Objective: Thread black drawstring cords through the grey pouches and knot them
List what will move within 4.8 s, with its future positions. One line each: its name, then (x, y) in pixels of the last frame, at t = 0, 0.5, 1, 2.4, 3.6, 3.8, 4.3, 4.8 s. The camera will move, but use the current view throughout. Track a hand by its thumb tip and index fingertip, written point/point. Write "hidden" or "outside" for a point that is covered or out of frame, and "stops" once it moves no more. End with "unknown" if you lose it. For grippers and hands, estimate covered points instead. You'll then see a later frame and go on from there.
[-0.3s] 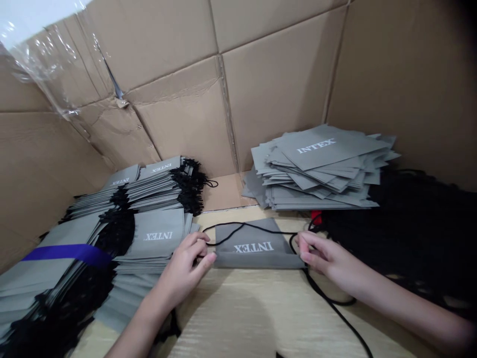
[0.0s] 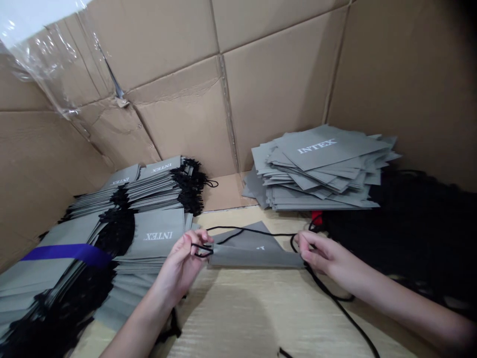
grey INTEX pouch: (252, 248) (254, 245) (256, 240) (261, 247) (257, 240) (257, 240) (258, 242) (262, 239)
black drawstring cord: (231, 229) (227, 221) (226, 219) (264, 224) (240, 217) (240, 218) (240, 219) (217, 241)
black drawstring cord: (322, 285) (323, 287) (325, 285) (331, 292) stops
left hand: (193, 232)/(196, 254) (211, 245)/(205, 238) (196, 250)/(207, 236) (260, 221)/(254, 221) (207, 243)/(205, 246) (206, 244)/(204, 247) (213, 250)/(213, 247) (184, 230)/(177, 225)
right hand: (292, 248)/(311, 258) (294, 248)/(311, 258) (297, 247)/(315, 256) (307, 257)/(310, 264) (300, 247)/(315, 254) stops

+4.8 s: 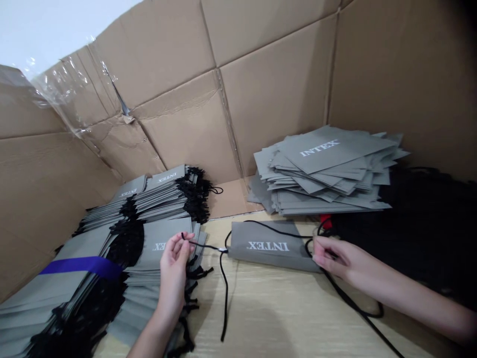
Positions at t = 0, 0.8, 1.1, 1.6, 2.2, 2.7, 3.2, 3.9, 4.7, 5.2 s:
grey INTEX pouch: (269, 247) (258, 255) (255, 256) (232, 256) (226, 254) (233, 254) (250, 271) (240, 262) (240, 250) (242, 263)
black drawstring cord: (224, 250) (264, 230) (269, 232) (279, 257) (239, 269) (239, 275) (204, 279) (201, 276) (197, 278) (183, 299)
black drawstring cord: (347, 297) (332, 283) (327, 276) (310, 271) (287, 265) (298, 264) (294, 255) (298, 252) (290, 250) (264, 260)
long metal threading needle: (224, 251) (313, 258) (317, 245) (338, 223) (382, 214) (353, 240) (362, 244) (362, 244) (362, 244) (353, 233)
left hand: (190, 240)/(183, 235) (231, 277)/(226, 289) (226, 275)/(218, 289) (202, 265)/(192, 279) (196, 259)/(191, 274) (200, 271)/(200, 275) (210, 297)/(212, 290) (209, 289)/(209, 287) (258, 273)/(262, 275) (240, 261)/(229, 274)
right hand: (308, 257)/(325, 264) (315, 254)/(311, 263) (328, 235)/(322, 244) (367, 208)/(363, 215) (412, 196)/(399, 203) (374, 218)/(359, 214) (302, 287)/(294, 281) (334, 236)/(333, 244) (318, 246)/(305, 238) (330, 232)/(326, 239)

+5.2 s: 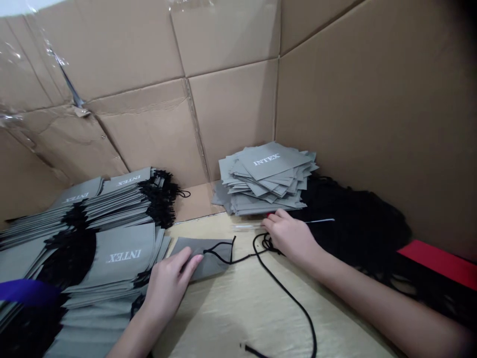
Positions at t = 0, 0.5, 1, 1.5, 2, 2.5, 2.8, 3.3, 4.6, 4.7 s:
black drawstring cord: (139, 303) (139, 304) (149, 356) (145, 356) (133, 296) (132, 295) (130, 295) (127, 293) (138, 294) (137, 298)
black drawstring cord: (220, 254) (218, 254) (209, 252) (212, 260) (217, 266) (217, 265) (218, 265) (227, 270) (238, 273) (238, 272)
long metal threading needle: (283, 224) (288, 241) (284, 257) (274, 251) (282, 250) (282, 249) (283, 251) (282, 259) (276, 266) (276, 265)
left hand: (199, 257)/(189, 271) (192, 255)/(190, 255) (170, 244)/(171, 240) (180, 250)/(181, 247) (184, 255)/(185, 253) (185, 254)/(185, 253) (186, 255)/(185, 252) (196, 263)/(198, 257) (215, 271)/(216, 271) (215, 268)/(212, 272)
right hand: (270, 225)/(268, 231) (264, 237)/(259, 241) (253, 255)/(253, 261) (250, 247)/(259, 259) (256, 246)/(262, 257) (257, 247)/(261, 256) (257, 247)/(264, 258) (259, 252)/(266, 264) (259, 257)/(261, 267) (258, 258)/(260, 268)

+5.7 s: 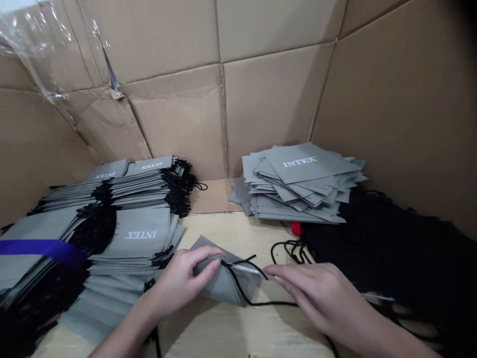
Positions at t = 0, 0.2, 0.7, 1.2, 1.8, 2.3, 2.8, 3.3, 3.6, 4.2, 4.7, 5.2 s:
grey INTEX pouch: (224, 276) (224, 282) (223, 284) (229, 292) (229, 295) (229, 290) (227, 287) (229, 282) (226, 263) (225, 263) (224, 264) (225, 271)
black drawstring cord: (157, 338) (157, 343) (154, 355) (154, 356) (155, 357) outside outside outside (160, 357) (166, 286) (166, 277) (173, 275)
black drawstring cord: (250, 302) (251, 306) (248, 302) (258, 302) (258, 307) (258, 305) (258, 304) (260, 305) (260, 299) (262, 310) (258, 313) (260, 320)
long metal threading needle: (309, 282) (309, 280) (301, 281) (300, 280) (307, 283) (319, 286) (324, 285) (313, 285) (314, 282) (314, 287) (312, 298) (324, 304)
left hand: (217, 262)/(225, 260) (219, 262)/(218, 267) (221, 267)/(215, 277) (221, 268)/(217, 282) (223, 270)/(210, 286) (222, 270)/(209, 285) (223, 269)/(210, 286) (224, 273)/(222, 273) (219, 270)/(212, 266) (227, 270)/(231, 281) (231, 276)/(233, 289) (228, 284)/(233, 298)
right hand: (284, 277)/(265, 275) (291, 276)/(266, 272) (287, 274)/(264, 274) (289, 279)/(262, 276) (296, 284)/(263, 277) (296, 284)/(262, 278) (297, 288)/(266, 272) (292, 285)/(267, 274) (294, 279)/(267, 271) (283, 285)/(267, 278) (271, 287)/(261, 290) (276, 298)/(264, 296)

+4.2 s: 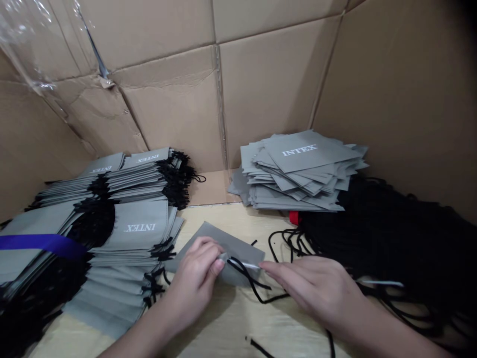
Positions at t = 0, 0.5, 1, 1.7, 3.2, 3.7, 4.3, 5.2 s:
grey INTEX pouch: (222, 253) (221, 253) (222, 259) (213, 248) (214, 260) (210, 249) (207, 241) (211, 233)
black drawstring cord: (164, 275) (163, 267) (171, 265) (155, 272) (154, 291) (154, 285) (164, 252) (168, 245)
black drawstring cord: (258, 295) (254, 299) (256, 305) (257, 284) (272, 294) (269, 289) (270, 269) (278, 273)
long metal threading needle: (309, 272) (307, 283) (318, 289) (272, 264) (270, 261) (270, 251) (261, 239) (264, 243)
left hand: (224, 259)/(228, 269) (228, 265)/(230, 277) (225, 272)/(230, 285) (222, 261)/(220, 270) (253, 276)/(244, 275) (247, 262)/(239, 255) (174, 224)/(178, 225) (178, 233)/(177, 218)
right hand: (279, 272)/(263, 265) (268, 274)/(257, 277) (272, 284)/(260, 282) (278, 264)/(267, 269) (281, 262)/(280, 275) (291, 249)/(278, 258) (291, 239)/(265, 239) (287, 241)/(268, 244)

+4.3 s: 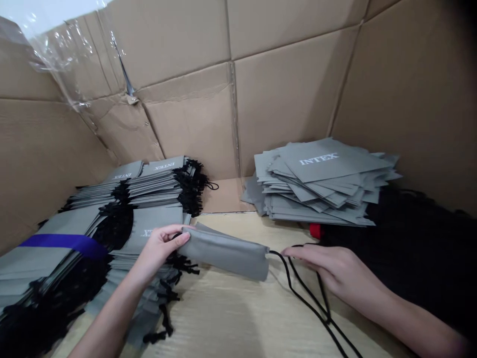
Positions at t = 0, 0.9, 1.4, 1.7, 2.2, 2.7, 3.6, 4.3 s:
grey INTEX pouch: (224, 253) (227, 244) (227, 252) (238, 265) (242, 268) (244, 272) (246, 267) (249, 257)
black drawstring cord: (181, 261) (185, 254) (186, 262) (187, 270) (189, 275) (189, 273) (200, 261) (202, 260)
black drawstring cord: (293, 288) (301, 294) (303, 297) (313, 301) (319, 313) (322, 320) (331, 330) (326, 324)
long metal threading needle: (280, 254) (285, 259) (284, 257) (291, 264) hidden hidden hidden hidden
left hand: (192, 233)/(195, 233) (195, 242)/(193, 226) (194, 238)/(192, 241) (203, 244)/(200, 244) (210, 249)/(207, 250) (214, 256)/(212, 255) (208, 255)/(211, 253) (202, 246)/(203, 245)
right hand: (314, 257)/(285, 255) (311, 258)/(288, 260) (328, 260)/(295, 259) (332, 270)/(292, 262) (304, 267)/(287, 274) (299, 270)/(283, 264) (291, 275)/(293, 278) (299, 275)/(304, 274)

